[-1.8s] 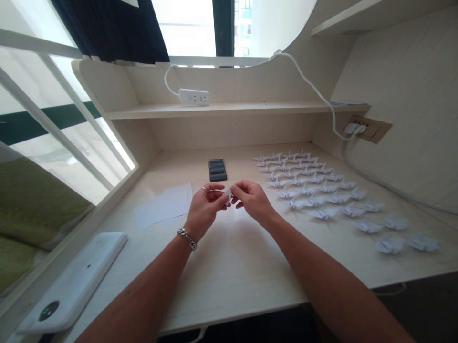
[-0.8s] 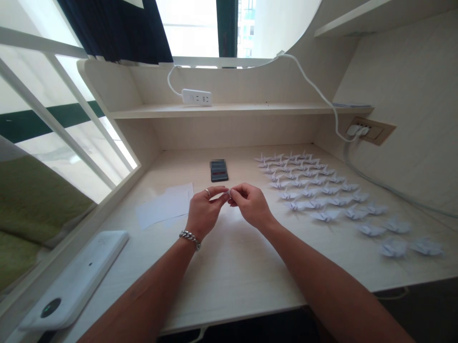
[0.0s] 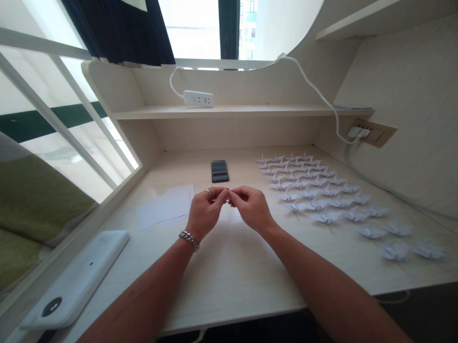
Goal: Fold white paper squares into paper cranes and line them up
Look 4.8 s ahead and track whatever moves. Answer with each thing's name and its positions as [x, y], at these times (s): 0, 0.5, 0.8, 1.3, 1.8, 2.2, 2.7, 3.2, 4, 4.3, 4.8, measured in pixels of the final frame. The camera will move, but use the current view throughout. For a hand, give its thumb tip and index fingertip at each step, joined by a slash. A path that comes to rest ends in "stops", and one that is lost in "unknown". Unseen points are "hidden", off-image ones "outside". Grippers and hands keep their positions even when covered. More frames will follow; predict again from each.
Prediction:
left hand: [230, 192]/[230, 192] [226, 188]/[226, 191] [225, 188]/[223, 190] [231, 195]/[228, 198] [227, 194]/[225, 200] [227, 194]/[224, 204] [230, 200]/[226, 207] [232, 197]/[229, 207] [227, 188]/[227, 198] stops
right hand: [230, 193]/[227, 196] [230, 191]/[228, 193] [230, 191]/[229, 193] [230, 192]/[228, 195] [231, 194]/[233, 194] [229, 199]/[232, 207] [229, 197]/[233, 207] [228, 195]/[230, 206] [235, 184]/[239, 198] [233, 191]/[236, 203] [234, 189]/[234, 200]

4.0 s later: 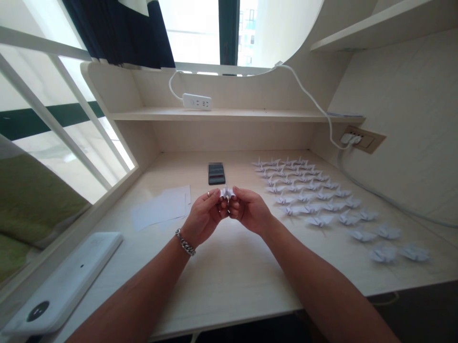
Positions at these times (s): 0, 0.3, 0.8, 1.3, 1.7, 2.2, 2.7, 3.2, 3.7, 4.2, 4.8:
white paper crane: [227, 193] [225, 198] [226, 196] [226, 196] [226, 195] [217, 187] [227, 193] [236, 184] [230, 195] [220, 185] [231, 188]
left hand: [223, 191]/[223, 200] [225, 196]/[223, 206] [225, 192]/[223, 203] [224, 190]/[222, 203] [224, 191]/[221, 203] [216, 186]/[211, 197] [223, 189]/[221, 202] [212, 185]/[211, 198] [225, 191]/[218, 204] [217, 186]/[212, 198] [228, 194]/[223, 203]
right hand: [231, 186]/[235, 200] [229, 194]/[232, 205] [230, 192]/[230, 202] [232, 191]/[236, 201] [232, 188]/[235, 201] [245, 180]/[249, 194] [234, 186]/[236, 196] [241, 181]/[246, 191] [233, 187]/[237, 197] [240, 182]/[244, 193] [235, 187]/[236, 193]

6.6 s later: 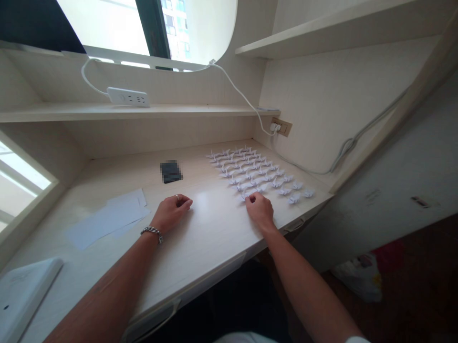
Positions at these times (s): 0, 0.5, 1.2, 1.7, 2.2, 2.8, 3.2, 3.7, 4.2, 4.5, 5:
white paper square: [122, 211] [122, 211] [122, 211] [122, 211] [122, 211] [122, 211] [122, 211] [122, 211] [119, 210] [118, 209] [164, 206]
left hand: [192, 201]/[191, 205] [193, 201]/[191, 205] [193, 201]/[191, 205] [193, 201]/[191, 205] [194, 201]/[191, 206] [184, 202]/[185, 206] [150, 204]/[152, 206] [119, 217]/[112, 208] [121, 218]/[112, 209] [115, 205]/[113, 202] [153, 195]/[152, 197]
right hand: [249, 198]/[249, 202] [248, 199]/[249, 202] [248, 198]/[249, 200] [246, 198]/[249, 201] [246, 198]/[249, 200] [203, 214]/[208, 218] [175, 200]/[179, 205] [169, 197]/[173, 204] [169, 198]/[173, 206] [170, 199]/[172, 205] [175, 197]/[179, 203]

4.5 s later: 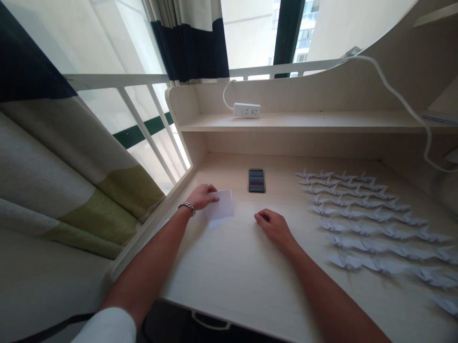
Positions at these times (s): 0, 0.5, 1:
white paper square: [220, 205] [251, 222] [257, 223]
left hand: [218, 199]/[217, 196] [245, 206]/[243, 206] [245, 207]/[243, 206]
right hand: [256, 215]/[256, 220] [262, 216]/[263, 222] [266, 213]/[264, 218]

